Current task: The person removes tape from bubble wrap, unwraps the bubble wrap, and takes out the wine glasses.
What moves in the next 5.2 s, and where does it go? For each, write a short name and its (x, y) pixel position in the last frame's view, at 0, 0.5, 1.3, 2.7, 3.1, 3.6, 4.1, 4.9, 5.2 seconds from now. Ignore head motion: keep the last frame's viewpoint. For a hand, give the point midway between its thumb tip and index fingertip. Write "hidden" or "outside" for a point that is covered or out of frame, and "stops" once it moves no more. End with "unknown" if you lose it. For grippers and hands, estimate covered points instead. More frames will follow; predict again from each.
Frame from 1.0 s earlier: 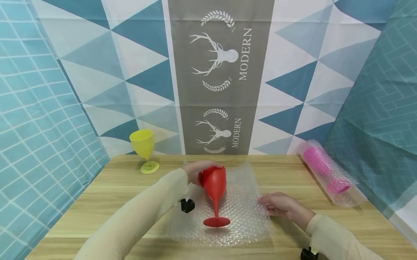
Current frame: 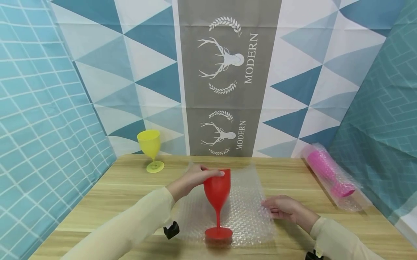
red plastic wine glass: (218, 199) (216, 205) (199, 203) (160, 165) (147, 163) (134, 164) (131, 164) stops
left hand: (215, 177) (211, 184) (191, 181) (146, 149) (135, 148) (124, 150) (118, 151) (136, 181) (149, 184)

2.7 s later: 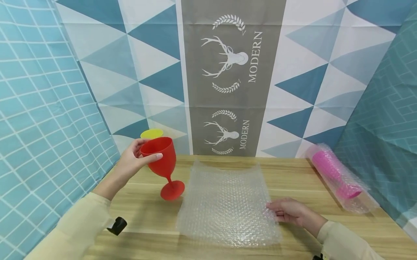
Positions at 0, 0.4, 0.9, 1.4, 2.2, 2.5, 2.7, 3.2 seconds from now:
red plastic wine glass: (163, 165) (150, 162) (138, 163) (134, 163) stops
left hand: (150, 148) (138, 147) (127, 149) (121, 150) (139, 180) (152, 183) (164, 187) (183, 206)

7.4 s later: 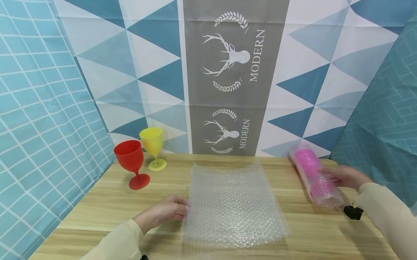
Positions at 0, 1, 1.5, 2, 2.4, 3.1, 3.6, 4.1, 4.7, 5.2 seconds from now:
pink plastic wine glass: hidden (306, 175) (292, 170) (259, 171) (242, 179) (233, 191) stops
clear bubble wrap sheet: hidden (307, 177) (294, 173) (262, 176) (244, 185) (233, 199) stops
left hand: (186, 212) (187, 213) (187, 214) (187, 214) (186, 214) (188, 213) (184, 188) (211, 174) (220, 175) (219, 173)

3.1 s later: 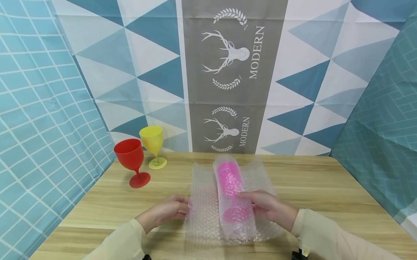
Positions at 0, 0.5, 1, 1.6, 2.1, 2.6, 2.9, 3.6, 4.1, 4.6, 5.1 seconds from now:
pink plastic wine glass: (233, 189) (232, 190) (232, 191) (234, 190) (232, 189) (229, 189) (230, 189) (229, 189) (225, 188) stops
left hand: (188, 211) (184, 186) (211, 172) (219, 173) (219, 171) (216, 171) (216, 171) (209, 168) stops
right hand: (232, 200) (232, 202) (232, 203) (233, 202) (231, 201) (229, 200) (229, 201) (228, 200) (225, 200) (232, 199) (229, 187)

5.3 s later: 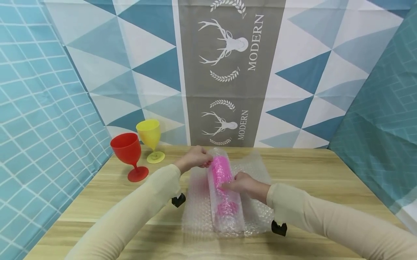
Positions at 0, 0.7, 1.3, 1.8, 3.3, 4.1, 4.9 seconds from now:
left hand: (207, 163) (203, 163) (203, 159) (188, 161) (191, 203) (187, 205) (185, 202)
right hand: (225, 187) (227, 190) (228, 193) (228, 194) (234, 194) (235, 186) (250, 185)

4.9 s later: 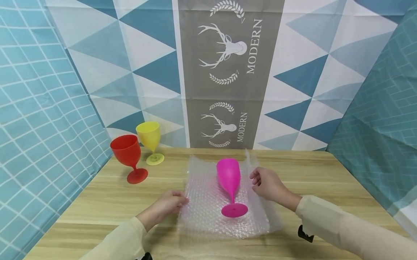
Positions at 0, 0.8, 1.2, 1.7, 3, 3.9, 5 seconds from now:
pink plastic wine glass: (231, 185) (231, 185) (231, 185) (231, 185) (231, 182) (233, 181) (217, 167)
left hand: (184, 204) (180, 201) (179, 199) (175, 181) (229, 163) (233, 161) (209, 148)
right hand: (249, 186) (263, 190) (259, 195) (264, 196) stops

